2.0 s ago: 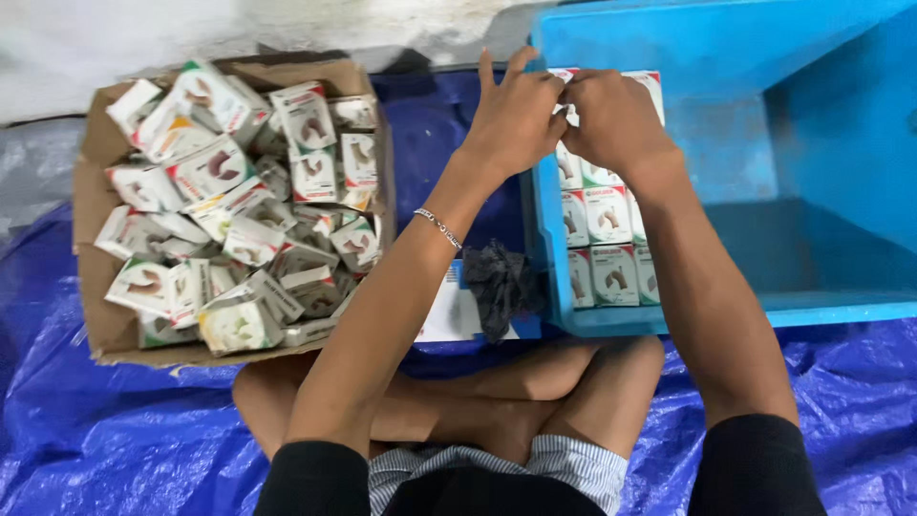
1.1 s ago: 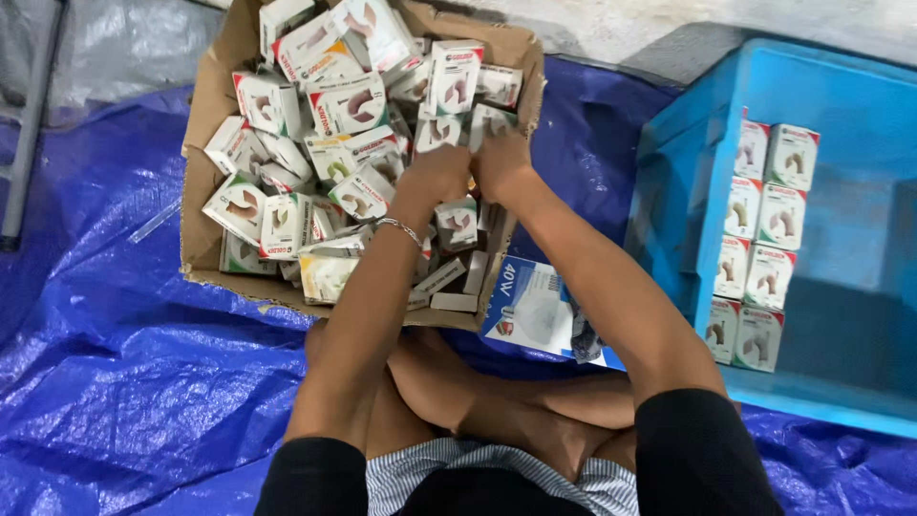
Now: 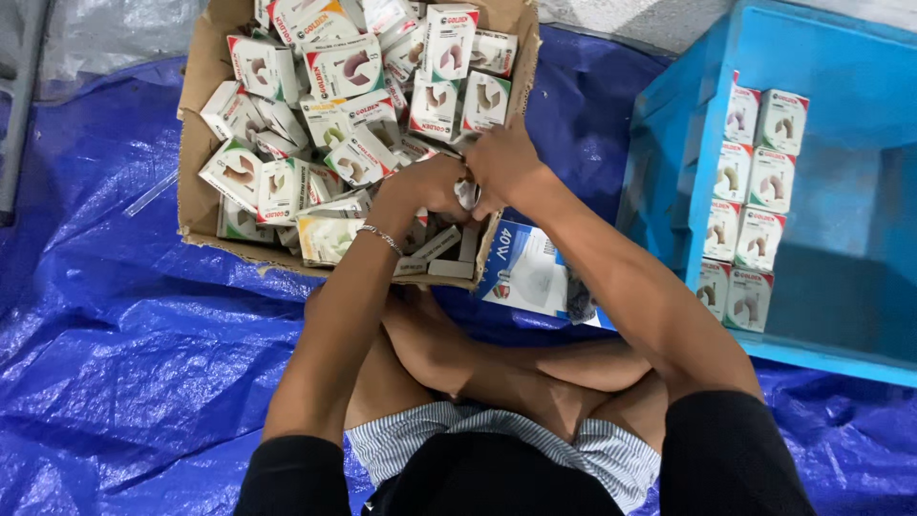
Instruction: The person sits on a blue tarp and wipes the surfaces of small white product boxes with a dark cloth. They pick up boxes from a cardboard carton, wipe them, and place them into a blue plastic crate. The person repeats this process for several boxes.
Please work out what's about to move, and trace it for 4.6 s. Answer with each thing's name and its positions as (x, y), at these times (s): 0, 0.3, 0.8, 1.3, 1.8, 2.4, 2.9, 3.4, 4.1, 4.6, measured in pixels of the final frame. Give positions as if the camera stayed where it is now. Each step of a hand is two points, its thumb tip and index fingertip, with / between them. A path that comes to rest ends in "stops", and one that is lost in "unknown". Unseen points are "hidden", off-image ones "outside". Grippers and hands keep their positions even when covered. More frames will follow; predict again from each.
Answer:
small white product box with red and green corners: (467, 193) (467, 194) (514, 211) (545, 263) (532, 261) (535, 263) (536, 257) (529, 260) stops
dark patterned cloth: (580, 298) (580, 298) (580, 298) (580, 298) (592, 276) (569, 266) (542, 287) (545, 280) (536, 290) (545, 287)
left hand: (472, 225)/(460, 194) (463, 215)/(460, 188) (518, 266)/(491, 197) (520, 287)/(532, 244) (521, 285)/(528, 235) stops
right hand: (475, 218)/(487, 174) (470, 223)/(500, 174) (488, 257)/(528, 208) (545, 304)/(559, 247) (576, 303)/(587, 242) (568, 257)/(564, 239) (532, 291)/(530, 280) (529, 270)/(528, 264) (521, 284)/(525, 271) (529, 260)/(529, 255)

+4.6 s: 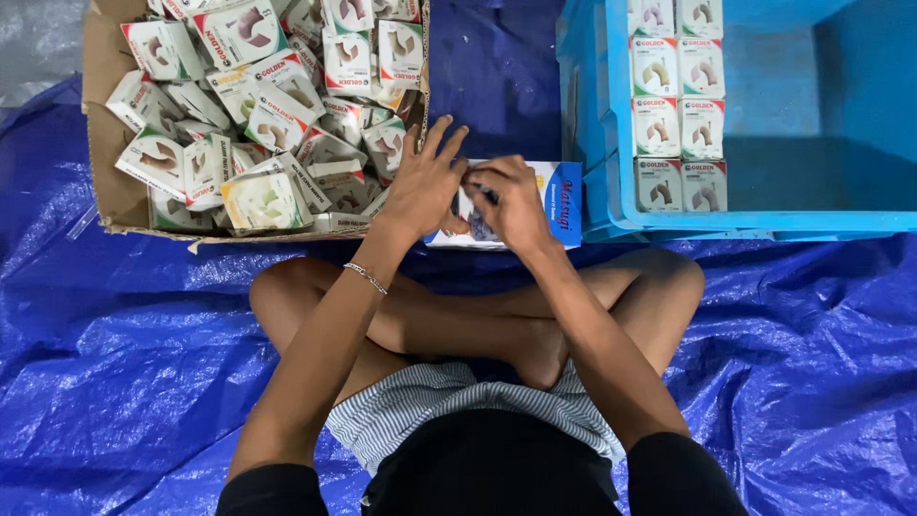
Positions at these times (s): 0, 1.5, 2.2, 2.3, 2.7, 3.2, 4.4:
dark patterned cloth: (484, 209) (507, 227) (508, 211) (504, 200) (499, 231) (492, 215) (499, 189)
right hand: (465, 188)/(463, 181) (483, 206)/(485, 206) (491, 193)/(489, 196) (482, 175)/(487, 174) (475, 221)/(480, 218) (469, 211)/(471, 207) (477, 174)/(480, 161)

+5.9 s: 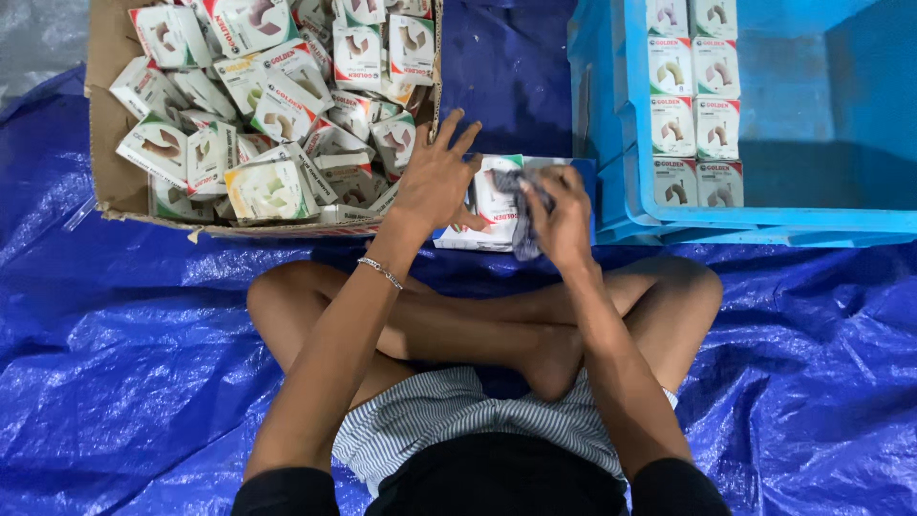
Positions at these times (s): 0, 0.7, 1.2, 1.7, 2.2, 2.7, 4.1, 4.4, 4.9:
dark patterned cloth: (524, 205) (526, 229) (521, 190) (534, 200) (529, 212) (530, 184) (520, 250) (525, 193) (523, 236)
right hand: (521, 185)/(525, 177) (531, 207)/(541, 218) (515, 175)/(530, 177) (529, 181)/(544, 181) (518, 190)/(533, 195) (524, 158)/(535, 162) (510, 221)/(520, 228) (513, 162)/(521, 163) (498, 237)/(519, 215)

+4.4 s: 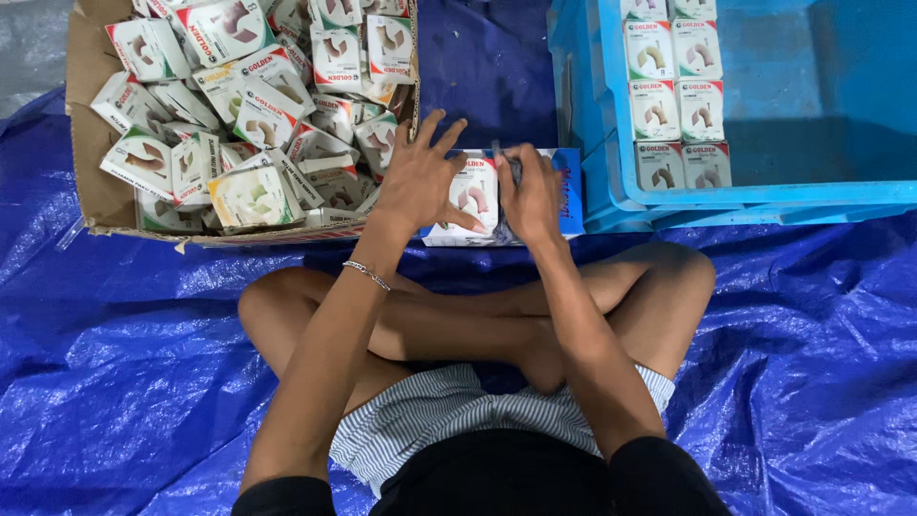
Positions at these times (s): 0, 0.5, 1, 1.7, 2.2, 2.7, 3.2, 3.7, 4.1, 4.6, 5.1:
dark patterned cloth: (510, 186) (510, 229) (531, 194) (519, 239) (517, 194) (518, 211) (513, 193) (508, 232) (506, 198) (506, 227) (530, 193)
left hand: (481, 229)/(464, 162) (480, 224)/(456, 161) (486, 206)/(447, 169) (481, 205)/(457, 169) (478, 205)/(459, 172) (479, 199)/(452, 179) (480, 236)/(462, 172) (477, 235)/(464, 173) (479, 232)/(464, 169) (484, 215)/(447, 163) (485, 191)/(451, 150)
right hand: (496, 156)/(504, 156) (484, 232)/(505, 208) (523, 175)/(526, 154) (517, 211)/(518, 212) (508, 173)/(511, 175) (516, 184)/(518, 185) (499, 175)/(503, 176) (499, 196)/(499, 201) (492, 172)/(494, 176) (485, 231)/(507, 193) (520, 169)/(534, 152)

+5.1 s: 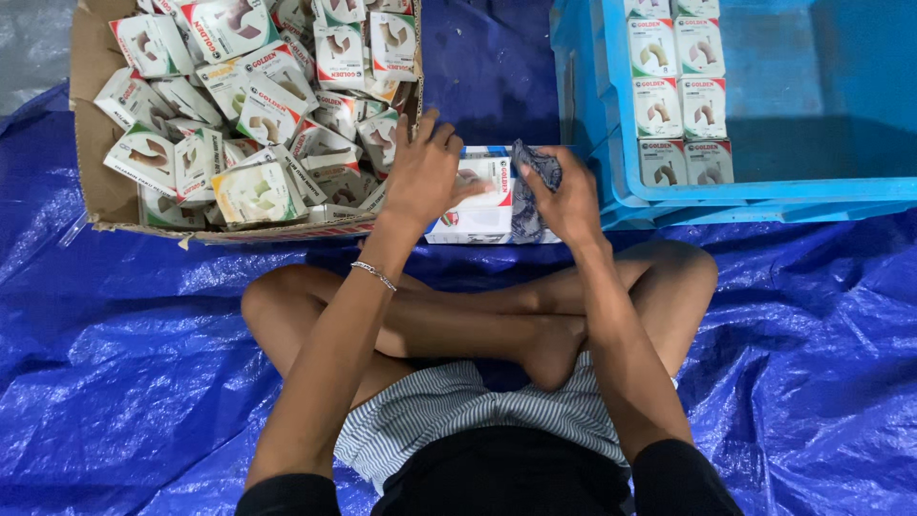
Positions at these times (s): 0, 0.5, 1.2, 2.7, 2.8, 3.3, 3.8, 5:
dark patterned cloth: (533, 191) (513, 223) (518, 180) (518, 242) (520, 228) (519, 182) (514, 219) (521, 187)
left hand: (488, 188)/(454, 147) (481, 207)/(459, 161) (487, 229)/(467, 152) (482, 188)/(445, 155) (485, 186)/(445, 167) (482, 209)/(458, 159) (494, 195)/(450, 163) (483, 184)/(445, 164)
right hand: (524, 167)/(537, 149) (511, 192)/(513, 196) (516, 151)/(518, 152) (514, 217)/(519, 215) (514, 204)/(520, 197) (517, 151)/(508, 152) (512, 183)/(511, 181) (524, 155)/(518, 155)

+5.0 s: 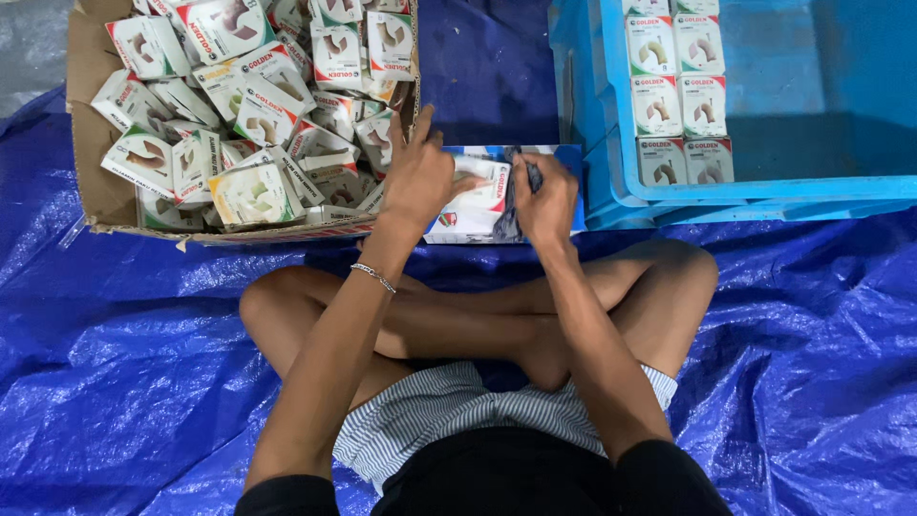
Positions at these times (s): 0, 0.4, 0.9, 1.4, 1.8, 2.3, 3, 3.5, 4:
dark patterned cloth: (520, 188) (516, 199) (512, 216) (516, 168) (475, 197) (480, 177) (502, 209) (519, 210) (529, 194)
left hand: (482, 185)/(444, 165) (482, 214)/(453, 174) (480, 194)/(445, 176) (482, 235)/(460, 161) (467, 236)/(450, 167) (471, 231)/(453, 177) (471, 230)/(460, 166) (496, 215)/(458, 188) (499, 225)/(477, 130)
right hand: (523, 155)/(517, 155) (502, 172)/(500, 173) (508, 185)/(506, 184) (518, 137)/(513, 132) (459, 199)/(458, 193) (466, 178)/(466, 174) (489, 233)/(483, 203) (498, 220)/(489, 186) (497, 172)/(506, 158)

